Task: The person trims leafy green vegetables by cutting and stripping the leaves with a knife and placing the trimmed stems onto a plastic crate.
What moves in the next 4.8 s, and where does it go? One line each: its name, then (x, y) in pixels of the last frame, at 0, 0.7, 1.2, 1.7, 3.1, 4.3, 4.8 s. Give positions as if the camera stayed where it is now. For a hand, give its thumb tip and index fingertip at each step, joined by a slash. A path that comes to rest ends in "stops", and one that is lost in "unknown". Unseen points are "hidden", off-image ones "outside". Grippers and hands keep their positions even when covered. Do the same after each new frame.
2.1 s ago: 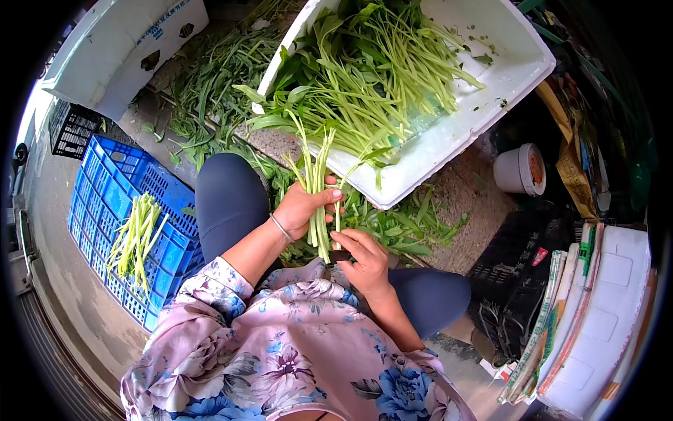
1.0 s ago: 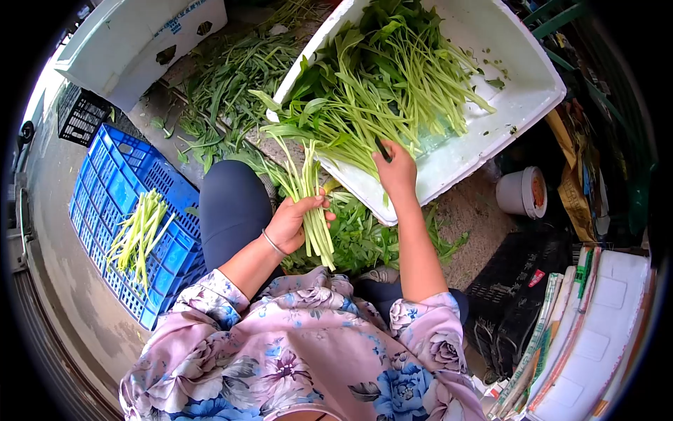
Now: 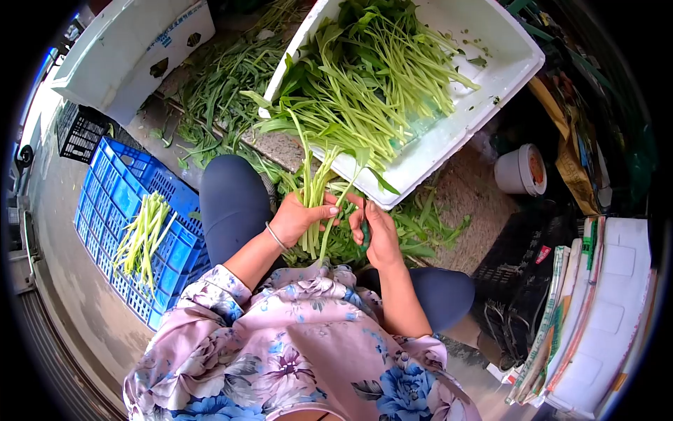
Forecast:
bunch of trimmed green stems: (312, 202) (297, 193) (297, 188) (338, 177) (347, 234) (305, 163) (325, 187)
small green-handled knife: (365, 229) (365, 151) (385, 87) (388, 189) (431, 233) hidden (376, 187)
leafy green stalk: hidden hidden (362, 48) (366, 147) (412, 220) hidden hidden
leafy green stalk: hidden hidden hidden hidden hidden (350, 118) (358, 182)
left hand: (336, 211)/(334, 203) (309, 180)/(313, 178) (312, 181)/(313, 182) (363, 174)/(362, 167) (352, 264)/(363, 248) (326, 156)/(325, 155) (348, 197)/(347, 183)
right hand: (368, 204)/(351, 198) (355, 155)/(365, 146) (371, 81)/(372, 81) (372, 180)/(370, 174) (433, 206)/(415, 204) (359, 127)/(363, 129) (390, 164)/(356, 169)

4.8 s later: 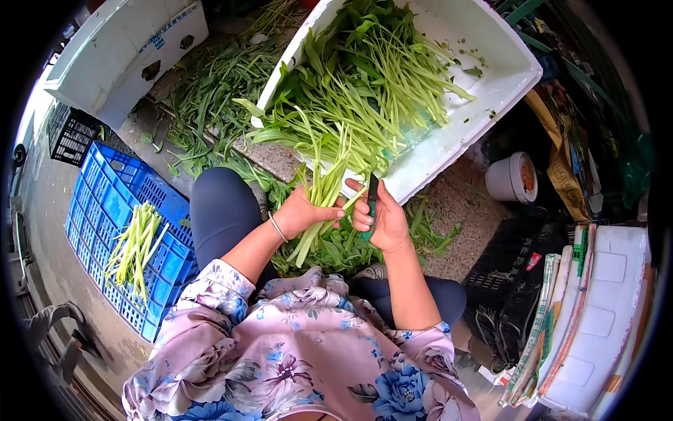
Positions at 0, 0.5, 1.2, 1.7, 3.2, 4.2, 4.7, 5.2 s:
bunch of trimmed green stems: (320, 202) (305, 193) (298, 180) (315, 197) (330, 239) (301, 197) (259, 170) (283, 177)
small green-handled knife: (371, 202) (357, 213) (358, 215) (358, 216) (428, 242) (382, 158) (366, 133) (381, 162)
leafy green stalk: hidden hidden (339, 141) (335, 173) (405, 233) hidden hidden hidden
left hand: (343, 213)/(342, 199) (328, 199)/(329, 191) (318, 170)/(314, 169) (336, 198)/(335, 188) (341, 265)/(345, 250) (318, 202)/(320, 181) (268, 156)/(269, 154) (299, 169)/(298, 164)
right hand: (385, 180)/(350, 183) (348, 216)/(354, 216) (342, 178)/(348, 176) (346, 215)/(344, 215) (432, 222)/(412, 212) (404, 217)/(401, 211) (365, 137)/(366, 128) (366, 167)/(375, 165)

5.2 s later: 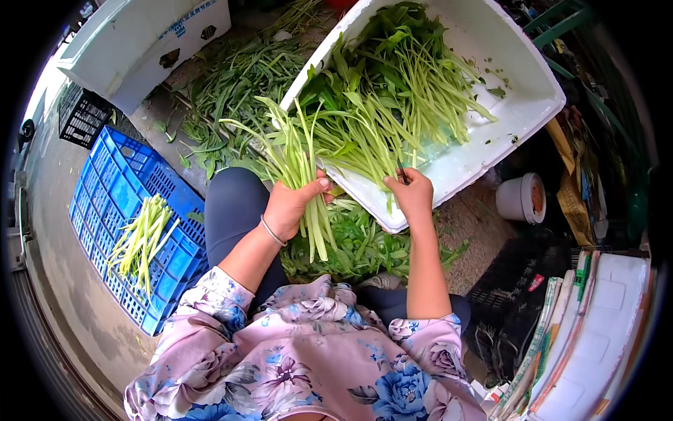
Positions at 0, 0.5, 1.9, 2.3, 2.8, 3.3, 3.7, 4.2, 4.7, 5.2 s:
bunch of trimmed green stems: (307, 185) (359, 203) (353, 236) (330, 221) (311, 192) (336, 207) (363, 222) (361, 238) (353, 238) (314, 191)
small green-handled knife: (403, 177) (388, 245) (414, 244) (394, 205) (375, 172) (407, 241) (388, 268) (423, 258) (403, 214) (385, 181)
leafy green stalk: (383, 142) (383, 182) (397, 235) hidden hidden hidden hidden hidden hidden hidden
leafy green stalk: hidden hidden hidden hidden hidden (398, 182) (397, 202) (419, 237) (401, 241) hidden
left hand: (325, 179)/(323, 173) (389, 217)/(381, 204) (363, 255)/(365, 240) (348, 232)/(349, 216) (319, 181)/(322, 174) (356, 204)/(355, 196) (383, 234)/(381, 221) (363, 258)/(369, 245) (349, 261)/(358, 243) (326, 190)/(320, 166)
right hand: (388, 180)/(396, 179) (380, 241)/(393, 233) (426, 233)/(404, 222) (401, 236)/(394, 233) (372, 180)/(381, 172) (400, 240)/(387, 232) (376, 266)/(369, 259) (435, 241)/(414, 231) (411, 237)/(410, 231) (377, 185)/(382, 177)

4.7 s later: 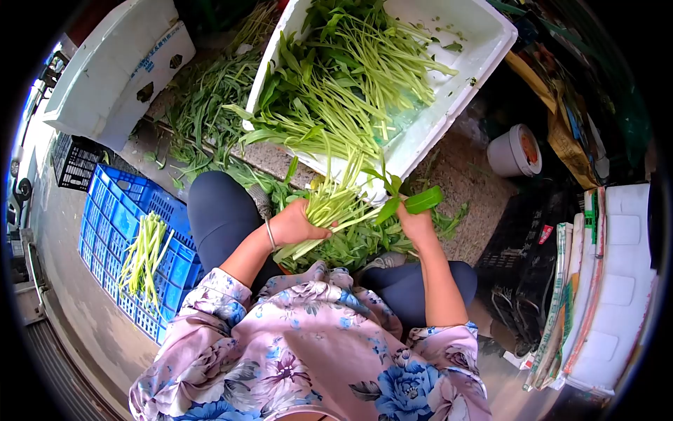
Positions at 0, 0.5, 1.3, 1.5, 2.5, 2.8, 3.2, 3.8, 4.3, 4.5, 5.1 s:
bunch of trimmed green stems: (328, 213) (279, 175) (303, 180) (321, 175) (322, 200) (318, 208) (301, 203) (288, 180) (289, 184) (293, 188) (306, 187)
small green-handled knife: (375, 182) (357, 156) (384, 164) (369, 191) (369, 214) (375, 212) (423, 192) (349, 140) (391, 148) (391, 174) (389, 182)
leafy green stalk: hidden hidden (367, 129) (354, 144) (358, 170) (357, 187) (331, 180) hidden hidden hidden hidden
leafy green stalk: hidden hidden hidden hidden hidden hidden hidden hidden (350, 111) (358, 132) (365, 132)
left hand: (328, 236)/(334, 218) (288, 170)/(282, 151) (319, 175)/(318, 164) (341, 176)/(338, 165) (342, 198)/(340, 186) (339, 213)/(338, 202) (318, 206)/(319, 193) (300, 174)/(299, 167) (299, 176)/(300, 170) (304, 180)/(305, 176) (321, 181)/(322, 174)
right hand: (390, 204)/(389, 199) (349, 161)/(353, 153) (366, 156)/(370, 155) (352, 183)/(357, 182) (371, 187)/(358, 179) (389, 194)/(362, 187) (445, 176)/(423, 163) (350, 145)/(354, 136) (382, 138)/(370, 142) (371, 173)/(370, 175) (367, 178)/(372, 171)

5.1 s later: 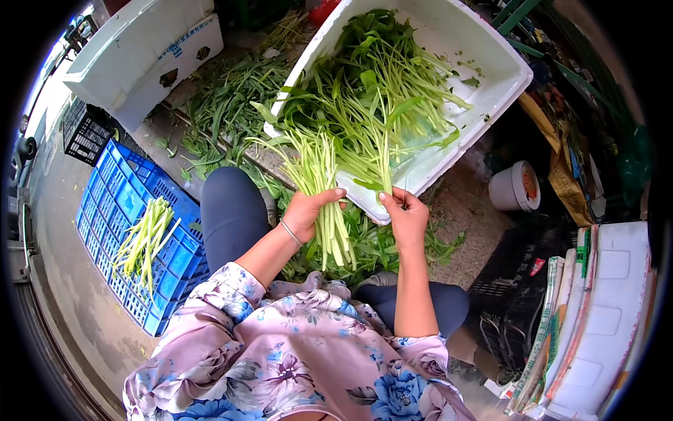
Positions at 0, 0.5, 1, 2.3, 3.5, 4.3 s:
bunch of trimmed green stems: (324, 196) (341, 194) (341, 202) (340, 209) (324, 208) (296, 174)
small green-handled knife: (401, 202) (360, 224) (388, 222) (393, 231) (413, 219) hidden
leafy green stalk: (385, 153) (358, 166) (367, 176) (377, 198) hidden hidden
left hand: (340, 192)/(340, 186) (359, 196)/(356, 182) (352, 207)/(354, 190) (354, 226)/(355, 212) (336, 223)/(339, 209) (310, 177)/(310, 164)
right hand: (382, 195)/(386, 190) (361, 224)/(368, 206) (385, 204)/(374, 193) (398, 211)/(384, 203) (425, 199)/(413, 187) (349, 237)/(350, 223)

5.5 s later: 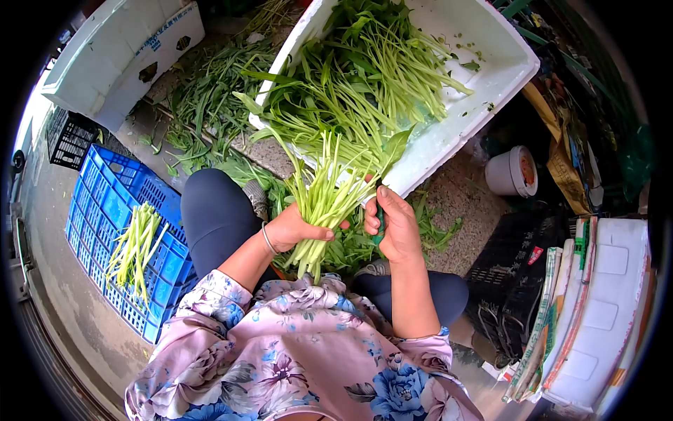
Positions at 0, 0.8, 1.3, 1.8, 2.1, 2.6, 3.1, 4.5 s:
bunch of trimmed green stems: (322, 210) (290, 173) (289, 178) (325, 208) (328, 213) (333, 223) (330, 223) (246, 152)
small green-handled knife: (379, 216) (378, 160) (378, 132) (374, 219) (406, 218) (417, 203) (422, 208) (359, 91)
leafy green stalk: hidden (320, 91) (359, 132) (365, 174) (376, 179) (401, 192) (399, 197) hidden
left hand: (336, 235)/(344, 204) (310, 185)/(307, 170) (306, 183)/(308, 166) (342, 223)/(344, 201) (342, 232)/(349, 205) (341, 247)/(351, 220) (336, 245)/(349, 219) (258, 154)/(261, 134)
right hand: (385, 188)/(370, 187) (338, 113)/(344, 101) (363, 121)/(366, 123) (377, 192)/(364, 187) (420, 202)/(412, 188) (436, 190)/(407, 171) (421, 193)/(405, 184) (347, 92)/(356, 88)

